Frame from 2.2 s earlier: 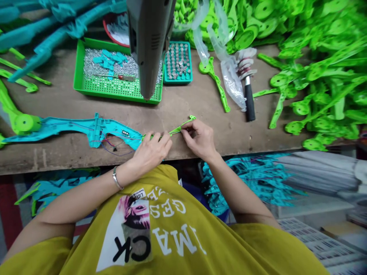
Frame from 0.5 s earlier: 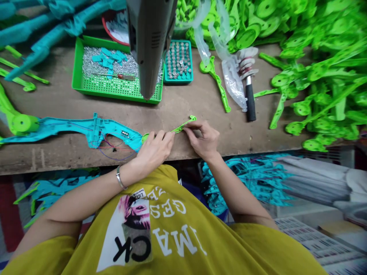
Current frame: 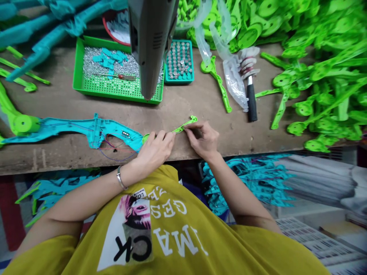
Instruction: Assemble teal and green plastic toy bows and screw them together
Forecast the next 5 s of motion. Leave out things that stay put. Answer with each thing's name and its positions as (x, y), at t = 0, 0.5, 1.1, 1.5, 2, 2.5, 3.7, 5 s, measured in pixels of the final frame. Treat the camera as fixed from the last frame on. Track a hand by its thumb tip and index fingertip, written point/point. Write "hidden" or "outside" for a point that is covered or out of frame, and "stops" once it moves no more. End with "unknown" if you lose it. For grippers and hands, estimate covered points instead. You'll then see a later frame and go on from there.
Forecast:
green bow limb base half: (180, 128) (180, 128) (179, 130) (178, 130) (176, 131) (175, 131) (168, 136) (167, 136)
left hand: (166, 144)/(173, 135) (166, 144)/(173, 136) (162, 144)/(161, 127) (157, 143)/(158, 137) (149, 144)/(148, 143) (152, 148)/(149, 141) (147, 145)/(151, 142) (151, 141)/(152, 143)
right hand: (187, 129)/(187, 128) (186, 136)/(180, 137) (174, 142)/(169, 137) (169, 142)/(163, 141) (167, 141)/(162, 140) stops

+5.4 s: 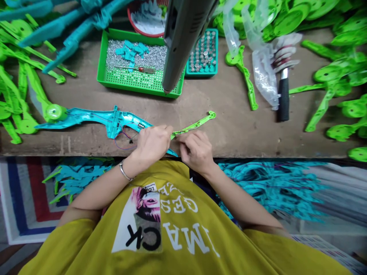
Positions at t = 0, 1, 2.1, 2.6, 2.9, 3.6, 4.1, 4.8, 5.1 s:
green bow limb base half: (190, 128) (190, 128) (194, 126) (197, 124) (198, 123) (197, 123) (197, 124) (191, 126) (191, 126)
left hand: (166, 134)/(166, 137) (165, 134)/(165, 137) (155, 133)/(155, 135) (152, 133)/(153, 136) (153, 133)/(152, 135) (152, 132)/(152, 134) (151, 130)/(152, 132) (150, 129)/(150, 132) (141, 126)/(144, 128)
right hand: (184, 142)/(178, 144) (174, 141)/(169, 139) (172, 139)/(167, 140) (175, 136)/(172, 133) (175, 136)/(172, 136) (175, 134)/(169, 136) (174, 134)/(169, 136) (164, 140)/(157, 137) (163, 139)/(159, 139)

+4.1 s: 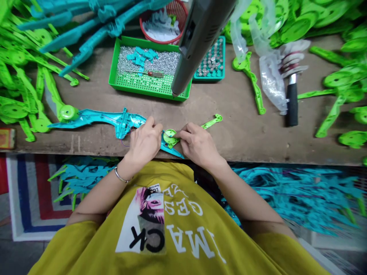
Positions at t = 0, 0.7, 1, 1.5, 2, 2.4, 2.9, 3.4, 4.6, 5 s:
teal toy bow body: (123, 122) (123, 122) (122, 121) (121, 120) (119, 119) (119, 119) (119, 119) (119, 119) (106, 120) (107, 120)
green bow limb base half: (204, 127) (199, 129) (198, 129) (198, 129) (198, 129) (198, 128) (198, 129) (197, 129) (187, 126) (183, 128)
left hand: (159, 131)/(159, 134) (157, 131)/(157, 133) (149, 128)/(151, 129) (151, 127)/(153, 128) (151, 127)/(154, 128) (152, 126)/(155, 129) (150, 126)/(154, 130) (151, 127)/(155, 130) (141, 119)/(143, 125) (173, 147)/(176, 133)
right hand: (181, 137)/(175, 138) (171, 142)/(164, 139) (170, 141)/(166, 141) (168, 139)/(159, 131) (169, 139)/(158, 132) (169, 140)/(158, 132) (171, 139)/(158, 132) (170, 139)/(157, 133) (165, 134)/(152, 127) (196, 137)/(189, 136)

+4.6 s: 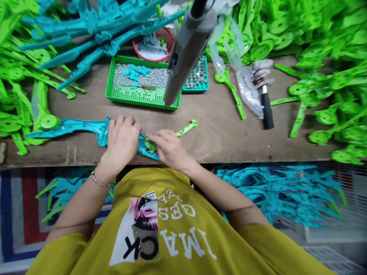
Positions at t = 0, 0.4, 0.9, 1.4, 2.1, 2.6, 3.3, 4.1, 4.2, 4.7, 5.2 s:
green bow limb base half: (180, 133) (177, 134) (176, 134) (174, 134) (171, 137) (171, 137) (172, 135) (177, 130) (178, 129) (180, 129) (173, 134)
translucent plastic limb insert: (214, 50) (214, 50) (214, 50) (214, 50) (228, 44) (181, 140) (177, 137) (180, 135) (180, 134) (178, 138) (178, 138)
green bow limb cover half: (232, 91) (232, 91) (232, 91) (232, 91) (232, 91) (232, 91) (232, 91) (232, 91) (232, 91) (230, 93) (192, 155)
left hand: (137, 128)/(139, 133) (169, 153)/(170, 140) (166, 150)/(170, 140) (156, 152)/(162, 143) (149, 153)/(148, 146) (135, 151)/(136, 142) (158, 147)/(163, 128) (163, 147)/(172, 136) (163, 146)/(172, 136) (164, 147)/(172, 134) (174, 173)/(190, 168)
right hand: (161, 141)/(148, 135) (189, 143)/(183, 141) (200, 131)/(194, 131) (246, 79)/(240, 77) (228, 66)/(231, 68) (176, 146)/(179, 144) (162, 144)/(167, 144) (189, 122)/(195, 123) (187, 122)/(196, 122) (240, 105)/(239, 103) (218, 151)/(207, 150)

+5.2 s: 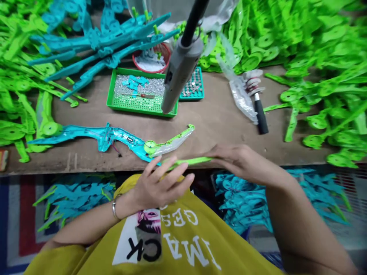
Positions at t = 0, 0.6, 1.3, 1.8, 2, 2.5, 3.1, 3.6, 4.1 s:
green bow limb cover half: (189, 161) (176, 139) (174, 138) (175, 138) (176, 138) (175, 140) (173, 140) stops
left hand: (172, 179)/(187, 174) (166, 151)/(169, 145) (164, 148)/(166, 139) (164, 147)/(167, 139) (163, 147)/(167, 139) (162, 148)/(168, 140) (154, 142)/(160, 127) (159, 142)/(163, 138) (156, 140)/(159, 133)
right hand: (214, 157)/(203, 156) (194, 125)/(196, 122) (188, 126)/(191, 124) (190, 125)/(192, 125) (192, 123)/(195, 124) (186, 125)/(189, 128) (169, 140)/(172, 141) (170, 145)/(174, 142) (169, 145)/(174, 144)

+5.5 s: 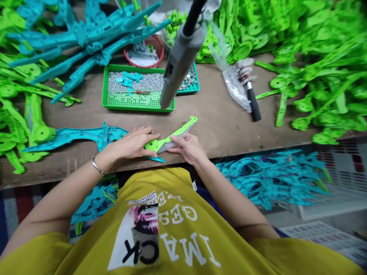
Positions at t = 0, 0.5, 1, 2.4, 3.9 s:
teal toy bow body: (104, 136) (102, 134) (100, 133) (84, 131) (105, 136)
translucent plastic limb insert: (172, 142) (175, 141) (176, 143) (179, 134) (171, 133)
green bow limb cover half: (171, 137) (173, 134) (174, 137) (176, 129) (167, 129)
left hand: (158, 155)/(161, 137) (172, 145)/(163, 145) (169, 148)/(162, 147) (154, 142)/(153, 140) (140, 102)/(141, 105)
right hand: (169, 136)/(172, 137) (175, 131)/(176, 134) (181, 125)/(183, 127) (151, 151)/(155, 147) (165, 94)/(163, 80)

